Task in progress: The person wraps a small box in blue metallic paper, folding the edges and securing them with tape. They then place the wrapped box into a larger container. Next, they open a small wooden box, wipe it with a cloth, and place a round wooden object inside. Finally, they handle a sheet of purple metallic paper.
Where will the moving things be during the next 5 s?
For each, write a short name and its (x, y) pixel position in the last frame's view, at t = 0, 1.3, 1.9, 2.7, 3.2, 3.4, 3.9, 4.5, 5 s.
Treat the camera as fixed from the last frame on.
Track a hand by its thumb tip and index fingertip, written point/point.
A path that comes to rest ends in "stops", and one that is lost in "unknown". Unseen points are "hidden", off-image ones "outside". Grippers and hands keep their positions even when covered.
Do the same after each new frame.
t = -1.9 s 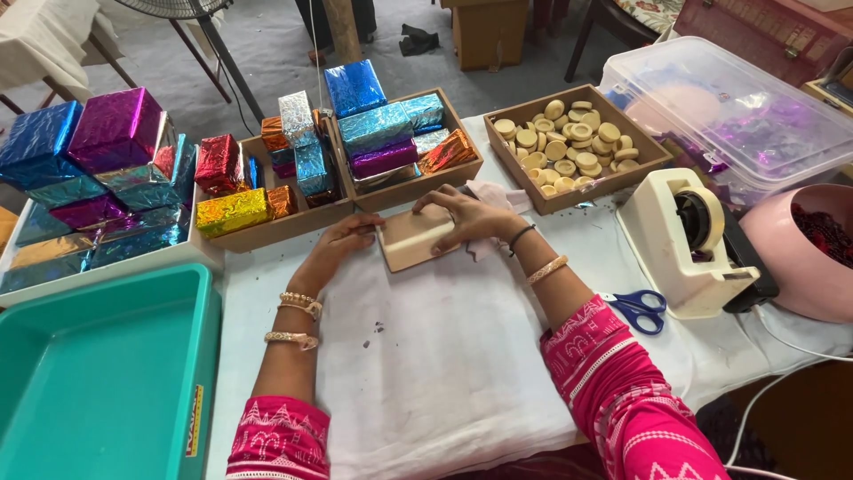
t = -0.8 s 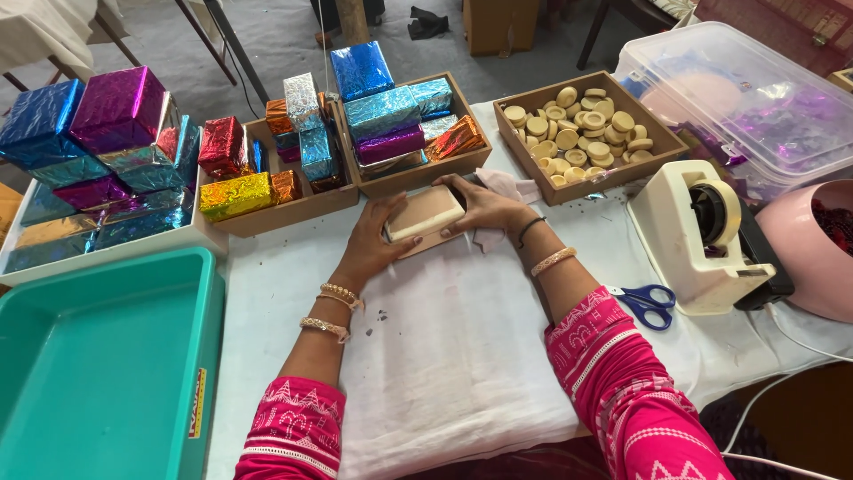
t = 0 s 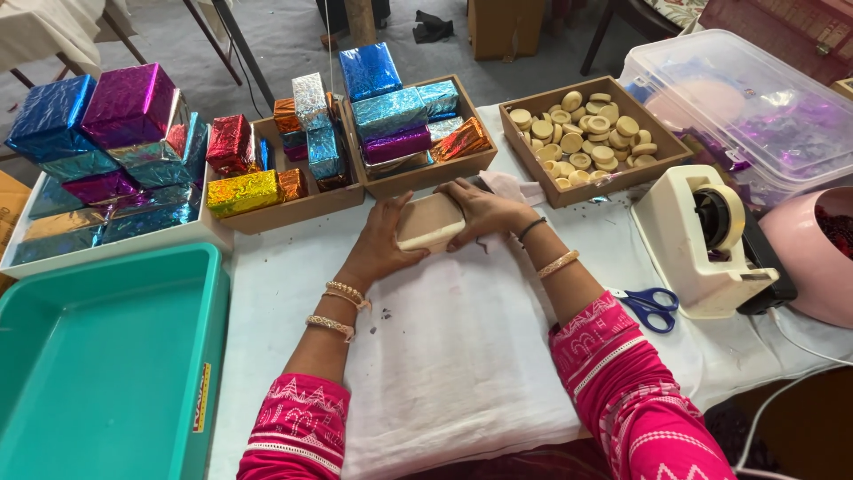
pale pink cloth: (509, 191) (509, 191) (499, 216) (408, 215) (411, 217) (441, 221) (443, 220) (429, 236) (483, 179)
left hand: (428, 256)/(412, 191) (427, 259)/(385, 175) (400, 207)/(397, 207) (397, 204)/(400, 198) stops
right hand: (450, 252)/(438, 189) (438, 194)/(455, 184) (482, 199)/(486, 182) (410, 223)/(405, 212) (408, 234)/(409, 217) (456, 227)/(448, 221) (456, 221)/(462, 213) (438, 253)/(430, 251) (485, 187)/(477, 171)

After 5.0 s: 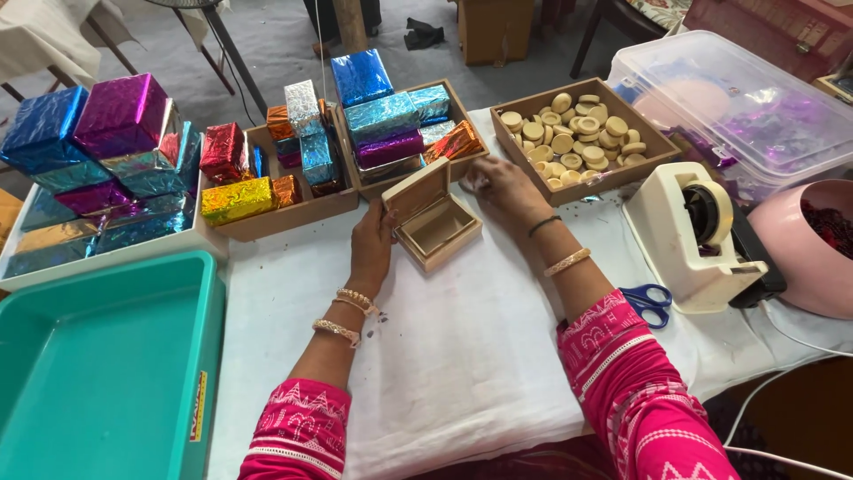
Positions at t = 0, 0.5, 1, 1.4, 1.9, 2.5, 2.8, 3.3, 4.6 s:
pale pink cloth: (475, 183) (495, 191) stops
round wooden piece: hidden hidden hidden hidden hidden hidden (500, 125) (418, 212) (413, 205)
left hand: (394, 209)/(391, 205) (402, 215)/(391, 205) (445, 245)/(452, 230) (444, 242)/(449, 227) (436, 241)/(441, 227) (435, 237)/(438, 228) (432, 230)/(434, 221) (417, 208)/(418, 194) (408, 204)/(408, 184)
right hand: (477, 191)/(469, 175) (522, 121)/(528, 125) (557, 153)/(579, 135) (594, 103)/(589, 89) (578, 129)/(581, 109) (568, 125)/(571, 119) (503, 118)/(500, 102) (427, 194)/(415, 176) (420, 226)/(388, 196)

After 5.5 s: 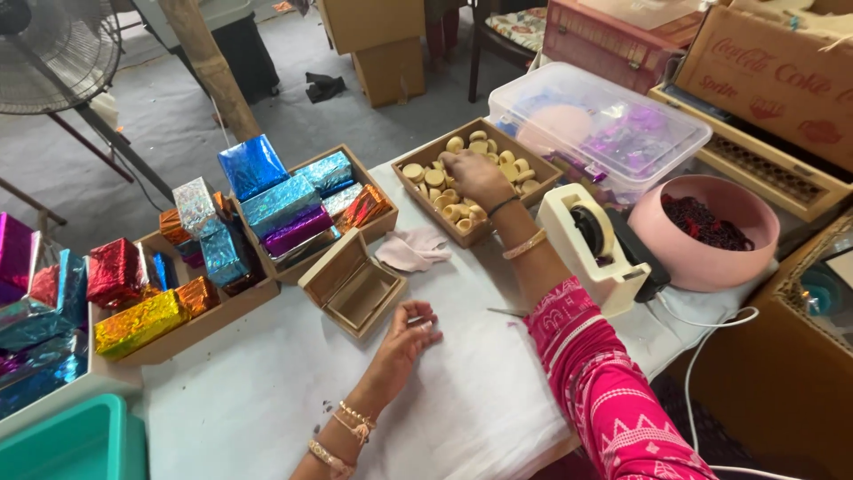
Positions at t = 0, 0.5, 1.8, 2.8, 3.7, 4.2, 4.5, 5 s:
clear plastic container lid: (598, 120) (598, 120) (617, 105) (607, 73) (618, 58) stops
left hand: (421, 326)/(423, 305) (438, 337)/(441, 325) (552, 242)/(548, 235) (596, 165)/(596, 157) (582, 157)/(598, 153) (621, 135)/(632, 112) (629, 139)/(631, 126) (605, 109)/(605, 100)
right hand: (460, 182)/(452, 172) (553, 146)/(553, 113) (626, 187)/(600, 137) (649, 127)/(645, 97) (665, 95)/(676, 83) (663, 87)/(682, 76) (663, 85)/(685, 75) (665, 78)/(689, 69)

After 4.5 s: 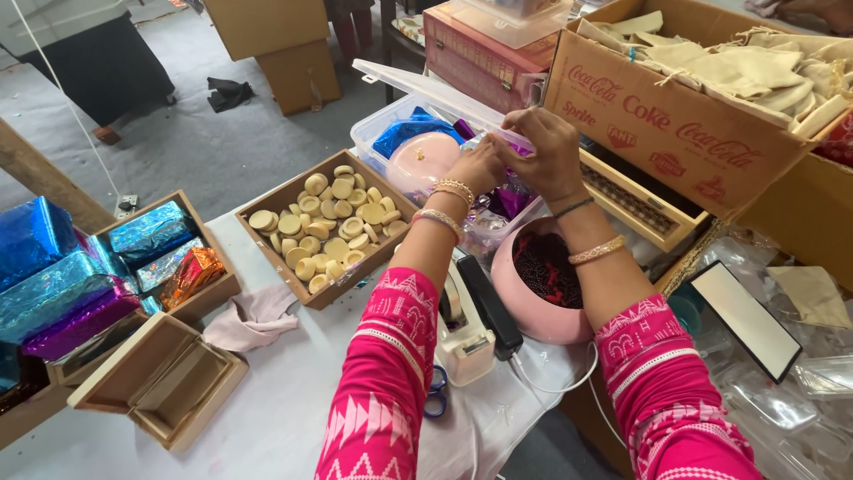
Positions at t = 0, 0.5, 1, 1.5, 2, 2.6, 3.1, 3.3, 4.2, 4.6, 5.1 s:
clear plastic container lid: (444, 100) (448, 97) (460, 107) (461, 105) (455, 103) (466, 144) stops
purple and silver foil sheet: (503, 191) (480, 174) (464, 173) (449, 162) (495, 173) (431, 159) (391, 145) (390, 143) (336, 255) (249, 448) (254, 453)
left hand: (502, 171)/(504, 156) (465, 146)/(464, 136) (437, 163)/(437, 153) (424, 151)/(416, 132) (447, 160)/(441, 126) (405, 156)/(391, 141) (351, 129)/(354, 127) (328, 127)/(330, 121) (222, 248)/(215, 239) (168, 411)/(172, 390) (213, 415)/(219, 395)
right hand: (492, 133)/(509, 124) (491, 127)/(513, 118) (478, 159)/(474, 148) (462, 156)/(449, 135) (458, 147)/(456, 130) (431, 213)/(425, 197) (443, 212)/(436, 202) (448, 202)/(442, 188) (449, 224)/(439, 210) (435, 213)/(440, 181) (438, 224)/(434, 198)

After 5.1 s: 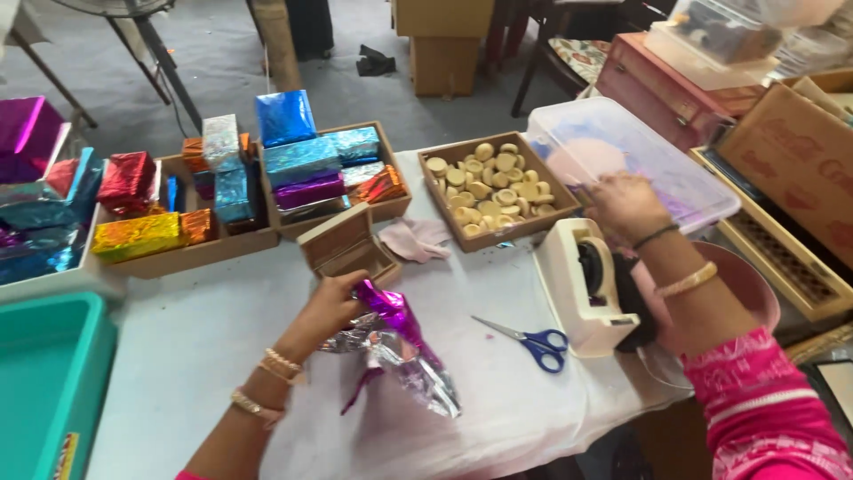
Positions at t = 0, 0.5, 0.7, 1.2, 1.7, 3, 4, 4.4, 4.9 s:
small hinged wooden box: (346, 251) (346, 251) (346, 251) (346, 251) (346, 251) (346, 251) (359, 242) (365, 239) (389, 201)
purple and silver foil sheet: (393, 344) (385, 308) (393, 297) (391, 290) (414, 306) (415, 321) (368, 337) (366, 364) (343, 311)
left hand: (366, 303)/(372, 290) (363, 294)/(361, 279) (349, 308)/(351, 267) (309, 270)/(300, 252) (358, 296)/(354, 276) (424, 355)/(434, 304) (386, 325)/(384, 308) (393, 334)/(387, 300) (390, 319)/(377, 262)
right hand: (587, 216)/(590, 193) (383, 295)/(370, 254) (406, 267)/(394, 254) (415, 253)/(415, 248) (395, 255)/(400, 243) (442, 222)/(445, 223) (411, 254)/(401, 246) (408, 268)/(405, 255) (421, 243)/(421, 228)

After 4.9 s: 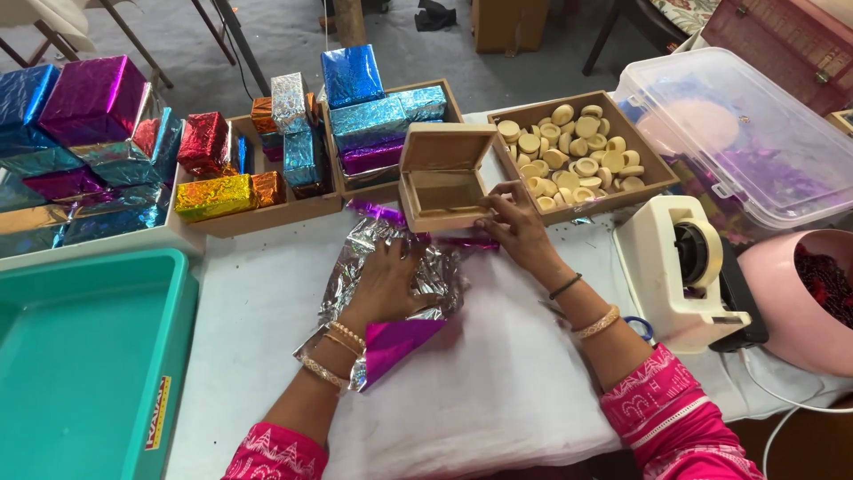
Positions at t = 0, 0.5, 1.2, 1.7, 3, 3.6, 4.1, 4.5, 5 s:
small hinged wooden box: (446, 177) (393, 238) (420, 225) (433, 235) (485, 254) stops
clear plastic container lid: (738, 131) (738, 131) (738, 131) (738, 131) (743, 129) (750, 105) (764, 77) (771, 85) (732, 93)
purple and silver foil sheet: (393, 293) (398, 314) (405, 317) (408, 330) (476, 305) stops
left hand: (440, 302)/(428, 241) (417, 286)/(405, 241) (405, 282)/(399, 242) (364, 256)/(364, 237) (651, 209)/(650, 202) (753, 217)/(733, 209) (709, 218)/(725, 225) (714, 188)/(713, 172) (723, 158)/(711, 140)
right hand: (478, 224)/(478, 206) (439, 270)/(438, 249) (454, 253)/(455, 235) (474, 265)/(465, 233) (792, 227)/(784, 183) (828, 197)/(838, 167) outside (802, 170)/(809, 152) (788, 161)/(780, 148)

